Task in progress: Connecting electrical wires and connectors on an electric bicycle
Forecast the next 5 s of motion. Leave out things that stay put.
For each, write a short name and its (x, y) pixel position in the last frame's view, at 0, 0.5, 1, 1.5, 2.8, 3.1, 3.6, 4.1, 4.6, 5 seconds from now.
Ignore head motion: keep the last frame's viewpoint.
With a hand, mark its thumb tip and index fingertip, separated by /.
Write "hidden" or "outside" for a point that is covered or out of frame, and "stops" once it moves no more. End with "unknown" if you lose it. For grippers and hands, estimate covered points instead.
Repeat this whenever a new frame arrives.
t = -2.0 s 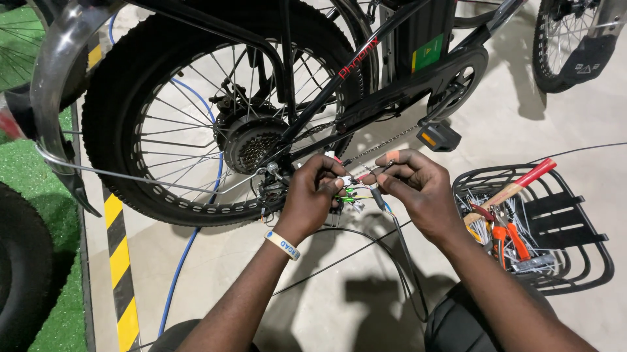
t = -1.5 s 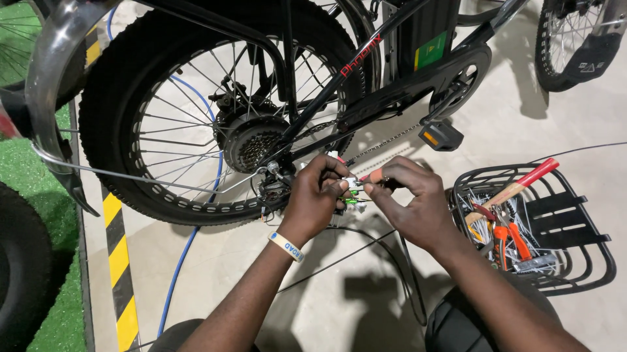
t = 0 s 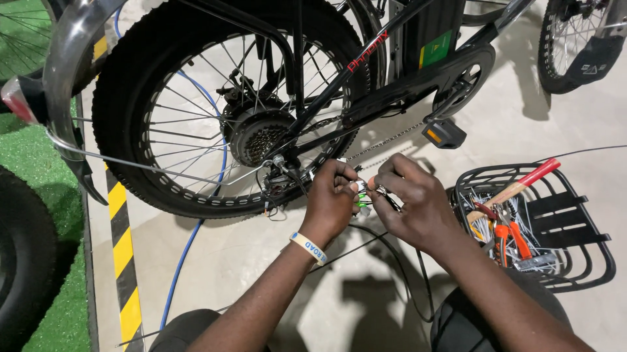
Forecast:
black sheathed cable: (422, 266) (429, 271) (410, 242) (416, 243) (409, 243) (408, 243) (406, 245) stops
left hand: (353, 183)/(353, 177) (359, 189)/(356, 183) (343, 178)/(341, 174) (351, 182)/(358, 177) (354, 176)/(359, 167) (355, 177)/(353, 163) (358, 178)/(358, 164) (362, 183)/(362, 170) (362, 188)/(363, 174) (358, 185)/(358, 173)
right hand: (371, 189)/(374, 192) (378, 190)/(376, 204) (375, 192)/(376, 165) (383, 179)/(384, 167) (385, 178)/(381, 173) (386, 179)/(382, 173) (387, 185)/(383, 173) (387, 185)/(386, 173) (385, 191)/(383, 178) (383, 188)/(385, 173)

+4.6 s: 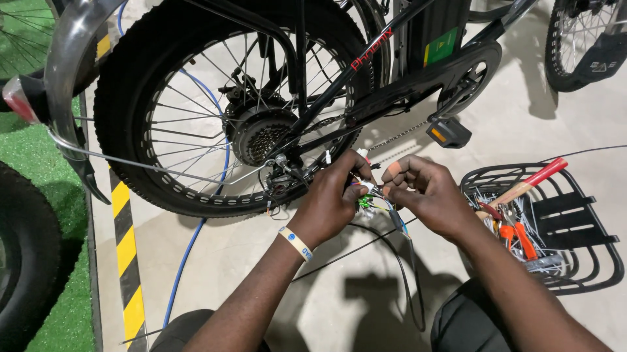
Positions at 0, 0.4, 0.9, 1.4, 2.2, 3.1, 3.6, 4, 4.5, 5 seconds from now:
black sheathed cable: (411, 250) (415, 250) (424, 256) (431, 265) (433, 259) (432, 259) (436, 249) (436, 257) (443, 266) (444, 266)
left hand: (366, 188)/(367, 174) (363, 184)/(362, 172) (366, 187)/(363, 177) (371, 188)/(364, 180) (370, 189)/(367, 178) (363, 181)/(367, 171) (363, 182)/(366, 164) (360, 179)/(359, 168) (357, 178)/(353, 170) (358, 178)/(354, 172)
right hand: (390, 191)/(387, 178) (387, 188)/(390, 173) (387, 185)/(396, 175) (391, 187)/(400, 180) (392, 188)/(401, 172) (384, 197)/(383, 178) (401, 168)/(400, 165) (386, 182)/(380, 177) (385, 180)/(386, 182) (385, 176)/(385, 174)

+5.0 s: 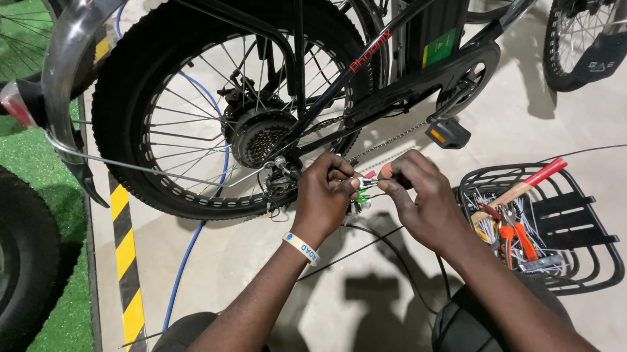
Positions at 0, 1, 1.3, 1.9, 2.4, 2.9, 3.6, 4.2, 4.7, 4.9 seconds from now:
black sheathed cable: (443, 268) (447, 286) (412, 284) (441, 278) (409, 281) (438, 274) (414, 284) (449, 283) (451, 279) (449, 276)
left hand: (356, 180)/(352, 173) (359, 186)/(350, 181) (360, 189)/(352, 185) (353, 185)/(348, 178) (361, 193)/(352, 187) (351, 182)/(347, 179) (358, 187)/(350, 185) (357, 183)/(349, 179) stops
right hand: (384, 178)/(383, 176) (373, 187)/(377, 189) (371, 190)/(377, 194) (371, 186)/(375, 188) (370, 193)/(375, 198) (369, 191)/(376, 182) (371, 187)/(377, 190) (374, 185)/(377, 186) (376, 184)/(381, 183) (370, 189)/(377, 184)

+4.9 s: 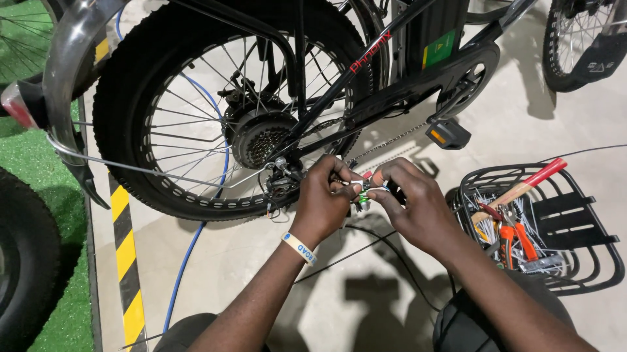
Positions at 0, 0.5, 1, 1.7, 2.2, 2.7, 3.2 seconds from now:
bundle of coloured wires with connectors: (363, 192) (359, 187) (369, 175) (371, 168) (372, 164) (337, 155) (316, 157)
black sheathed cable: (450, 278) (434, 241) (440, 243) (430, 242) (428, 237) (433, 206) (436, 216)
left hand: (356, 183)/(348, 178) (348, 178)/(344, 175) (355, 167)/(349, 159) (355, 162)/(347, 152) (351, 160)/(343, 151) (321, 153)/(312, 148) (296, 147)/(292, 141)
right hand: (371, 190)/(377, 185) (398, 157)/(408, 140) (384, 206)/(389, 180) (386, 177)/(391, 173) (415, 145)/(417, 137) (442, 132)/(412, 155) (389, 170)/(394, 166)

